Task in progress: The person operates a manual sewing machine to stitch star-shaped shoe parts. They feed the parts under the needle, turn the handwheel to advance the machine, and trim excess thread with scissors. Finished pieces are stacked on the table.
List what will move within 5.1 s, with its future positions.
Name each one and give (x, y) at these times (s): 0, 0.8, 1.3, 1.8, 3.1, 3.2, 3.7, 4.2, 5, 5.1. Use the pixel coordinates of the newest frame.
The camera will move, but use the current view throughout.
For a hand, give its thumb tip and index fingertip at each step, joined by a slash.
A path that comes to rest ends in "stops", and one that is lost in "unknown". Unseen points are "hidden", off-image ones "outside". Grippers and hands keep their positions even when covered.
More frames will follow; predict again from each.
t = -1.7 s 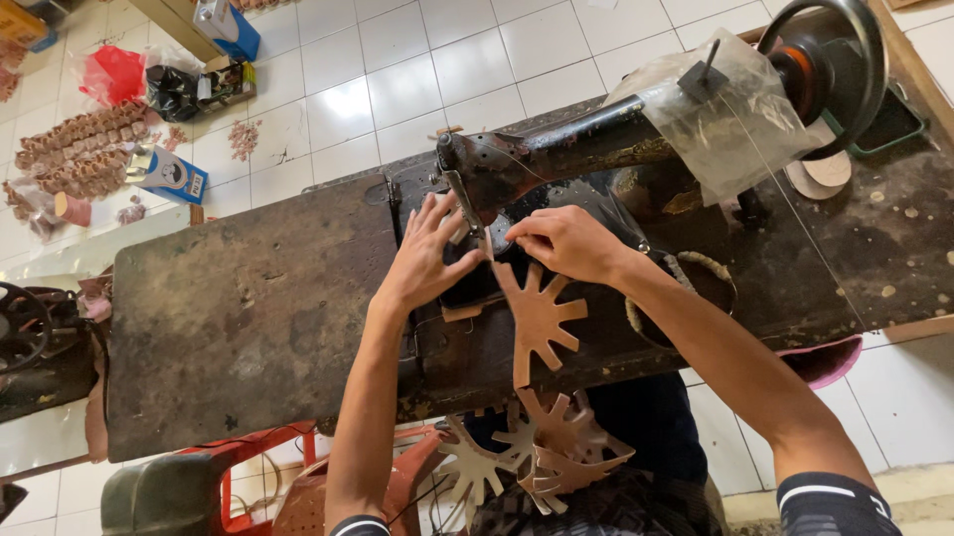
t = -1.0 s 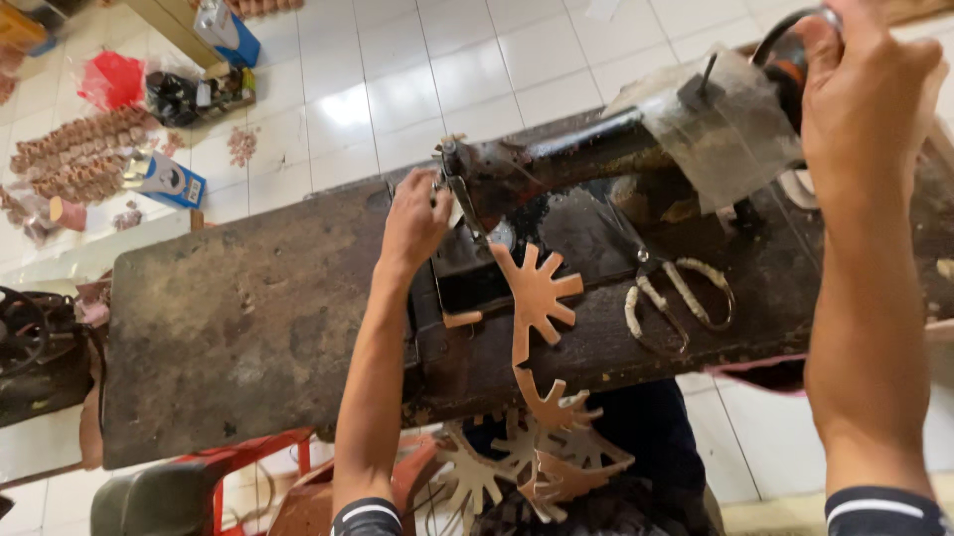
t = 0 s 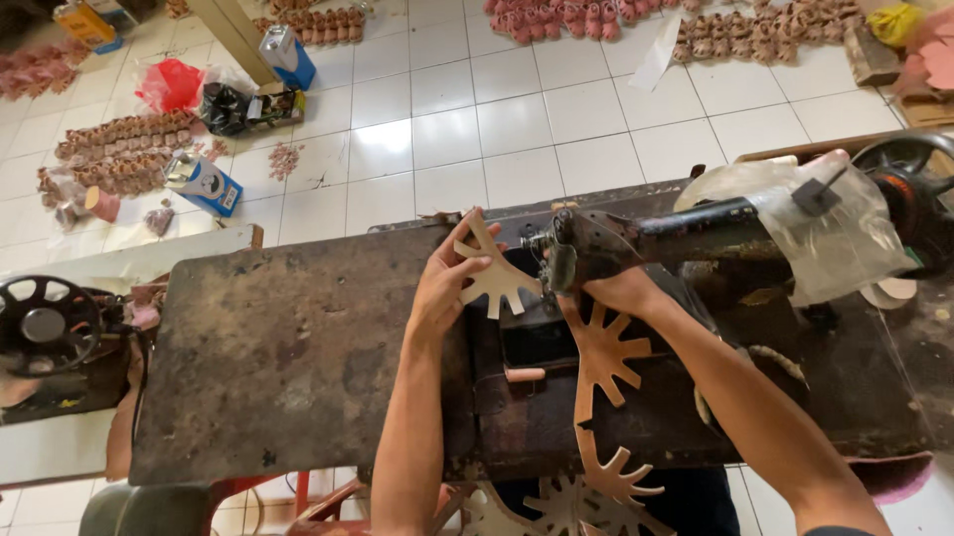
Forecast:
star-shaped leather shoe part: (496, 277) (502, 272) (525, 251) stops
star-shaped leather shoe part: (602, 351) (593, 366) (567, 369) (571, 378) (570, 359) stops
left hand: (488, 265)/(476, 210) (489, 251)/(467, 220) (534, 324)/(534, 306) (581, 373)/(579, 342) (581, 365)/(569, 317) stops
right hand: (562, 276)/(552, 249) (565, 355)/(593, 313) (596, 379)/(594, 376) (586, 438)/(590, 424) (588, 255)/(589, 197) (589, 255)/(588, 200) (595, 254)/(592, 215) (597, 285)/(603, 279) (586, 259)/(576, 228) (595, 259)/(598, 194)

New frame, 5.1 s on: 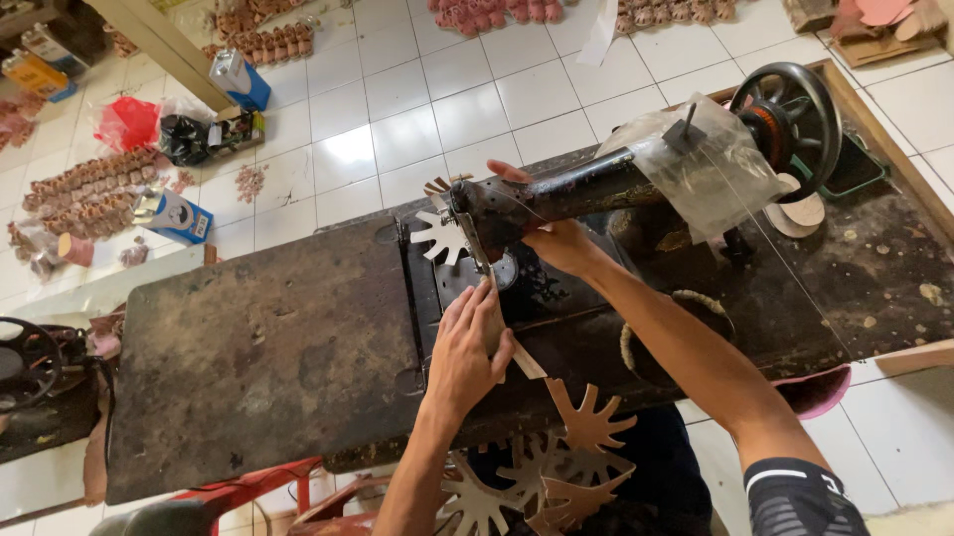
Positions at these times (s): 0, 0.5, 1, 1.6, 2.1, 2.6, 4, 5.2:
star-shaped leather shoe part: (492, 328) (494, 320) (493, 319) (494, 302) (494, 288) (485, 278) (462, 248) (424, 242)
star-shaped leather shoe part: (587, 423) (587, 423) (587, 423) (587, 423) (587, 423) (587, 423) (587, 423) (489, 304)
left hand: (507, 329)/(491, 287) (507, 330)/(492, 286) (511, 332)/(489, 300) (513, 324)/(496, 302) (508, 306)/(475, 279) (492, 297)/(471, 261) (475, 281)/(474, 234) (416, 229)/(400, 204)
right hand: (504, 233)/(494, 172) (513, 270)/(510, 257) (518, 294)/(502, 282) (520, 293)/(500, 281) (522, 290)/(503, 280) (524, 290)/(503, 280) (661, 194)/(662, 185) (519, 329)/(511, 330)

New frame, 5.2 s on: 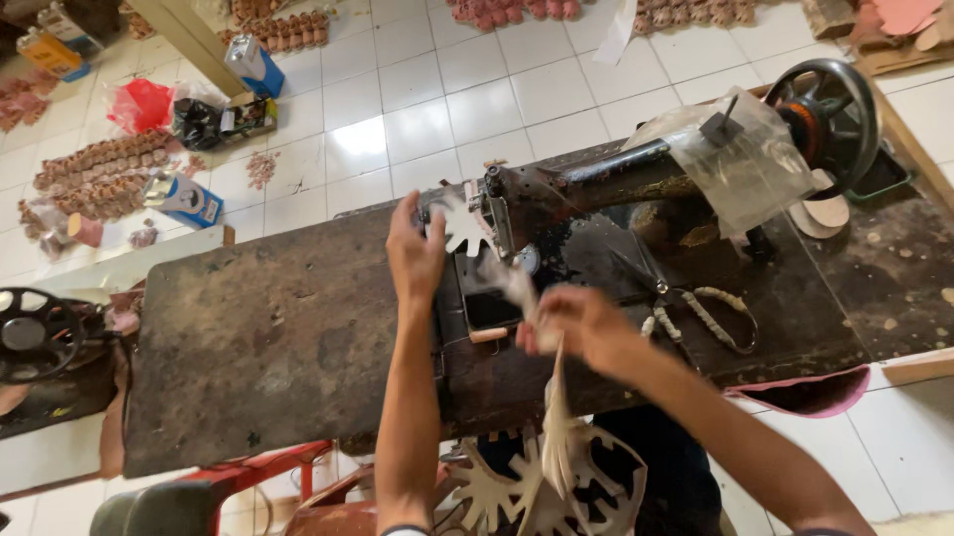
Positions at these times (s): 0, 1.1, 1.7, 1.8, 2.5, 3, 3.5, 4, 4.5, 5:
star-shaped leather shoe part: (464, 223) (490, 203) (490, 203) (490, 203) (490, 203) hidden hidden hidden hidden hidden
star-shaped leather shoe part: (519, 290) (539, 317) (538, 311) (537, 310) (536, 279) (531, 269) (516, 260) (509, 242) (494, 233) (489, 228)
left hand: (445, 214)/(429, 190) (528, 310)/(520, 279) (526, 304)/(518, 275) (525, 302)/(517, 276) (543, 301)/(519, 278) (531, 295)/(493, 260) (513, 297)/(496, 245) (513, 285)/(501, 237) (507, 272)/(500, 225) (492, 263)/(471, 219)
right hand: (546, 317)/(537, 317) (528, 221)/(521, 179) (543, 290)/(531, 277) (542, 290)/(528, 276) (543, 283)/(529, 269) (544, 280)/(530, 268) (546, 282)/(527, 270) (548, 282)/(528, 270) (805, 122)/(832, 86) (716, 209)/(718, 187)

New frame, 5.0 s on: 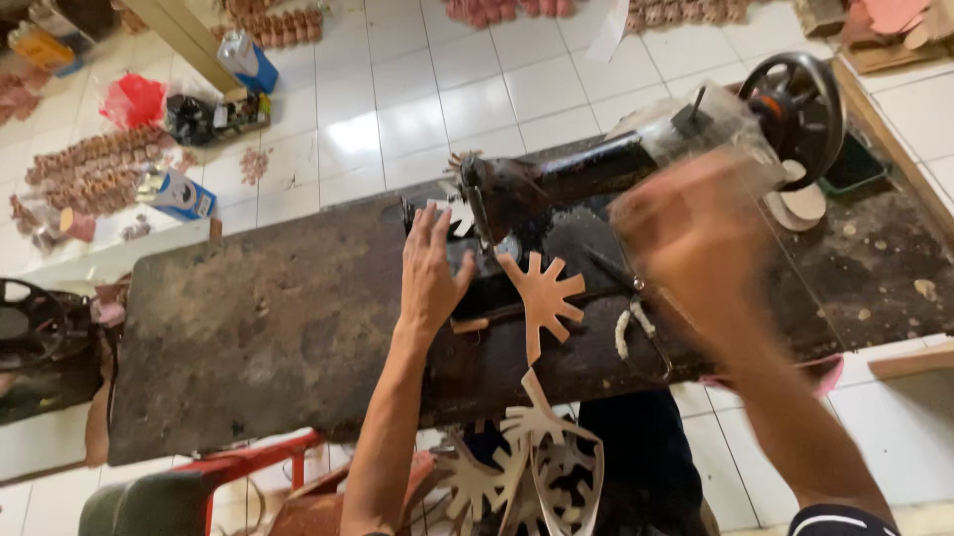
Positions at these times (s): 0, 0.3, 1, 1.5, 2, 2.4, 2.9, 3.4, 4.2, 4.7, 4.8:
star-shaped leather shoe part: (456, 216) (459, 192) (459, 192) (459, 192) (459, 192) (459, 192) (459, 192) hidden hidden hidden hidden
star-shaped leather shoe part: (543, 295) (535, 296) (495, 309) (499, 306) (499, 304) (499, 281) (499, 263) (497, 255) (483, 227) (475, 202) (464, 190)
star-shaped leather shoe part: (534, 420) (534, 420) (534, 420) (534, 420) (534, 420) (534, 420) (534, 420) (534, 420) (534, 420) (534, 420) (479, 311)
left hand: (469, 253)/(448, 210) (455, 263)/(445, 239) (495, 301)/(495, 273) (499, 304)/(495, 270) (515, 314)/(488, 269) (514, 299)/(475, 260) (511, 287)/(472, 250) (511, 295)/(471, 250) (493, 273)/(483, 234) (474, 261)/(473, 227) (480, 284)/(482, 258)
right hand: (678, 197)/(682, 177) (519, 280)/(522, 261) (502, 213)/(495, 183) (512, 257)/(515, 254) (515, 278)/(500, 263) (517, 277)/(504, 263) stops

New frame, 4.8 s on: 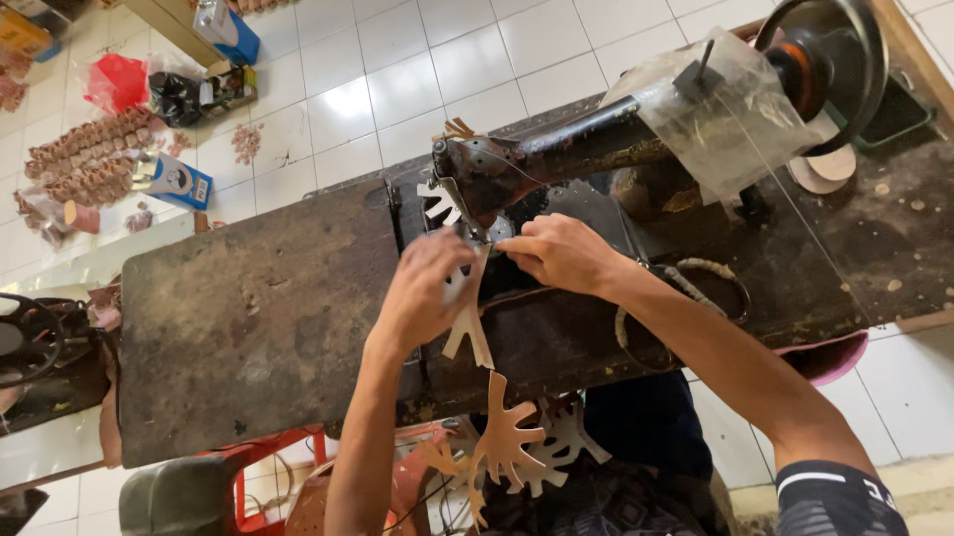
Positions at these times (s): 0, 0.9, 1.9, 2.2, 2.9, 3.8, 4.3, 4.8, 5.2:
star-shaped leather shoe part: (464, 313) (481, 312) (475, 327) (473, 313) (476, 278) (464, 249) (453, 238) (444, 223) (426, 212)
left hand: (470, 273)/(471, 246) (493, 287)/(479, 256) (504, 299)/(478, 258) (506, 299)/(478, 261) (501, 277)/(475, 251) (488, 275)/(463, 225) (478, 259)/(470, 217) (472, 248)/(468, 201) (449, 178)/(429, 157)
right hand: (514, 259)/(502, 249) (486, 187)/(475, 156) (510, 257)/(491, 247) (510, 257)/(492, 247) (515, 255)/(496, 245) (516, 255)/(496, 245) (518, 254)/(496, 246) (814, 83)/(820, 41) (807, 10)/outside

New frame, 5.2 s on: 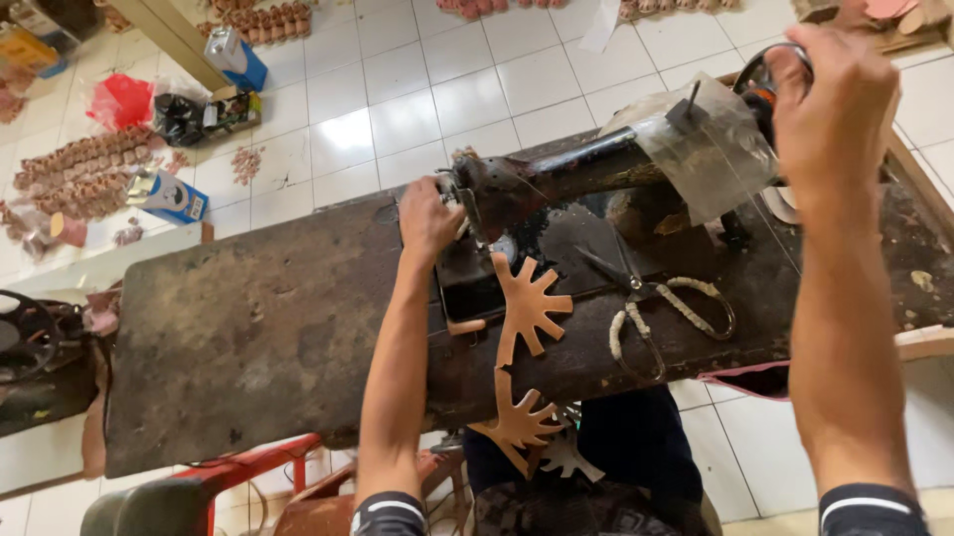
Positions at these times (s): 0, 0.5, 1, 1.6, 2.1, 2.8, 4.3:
star-shaped leather shoe part: (455, 213) (423, 223) (411, 238) (413, 233) (413, 236) (423, 220) (422, 215)
star-shaped leather shoe part: (526, 304) (526, 304) (526, 304) (526, 304) (496, 292) (474, 288) (469, 302)
left hand: (459, 196)/(442, 177) (413, 208)/(423, 182) (400, 210)/(399, 187) (400, 215)/(383, 169) (401, 213)/(387, 175) (410, 209)/(396, 190) (491, 296)/(480, 259)
right hand: (774, 62)/(779, 53) (482, 204)/(478, 197) (468, 208)/(453, 198) (471, 210)/(455, 195) (500, 256)/(519, 235) (514, 301)/(501, 296) (510, 209)/(521, 210)

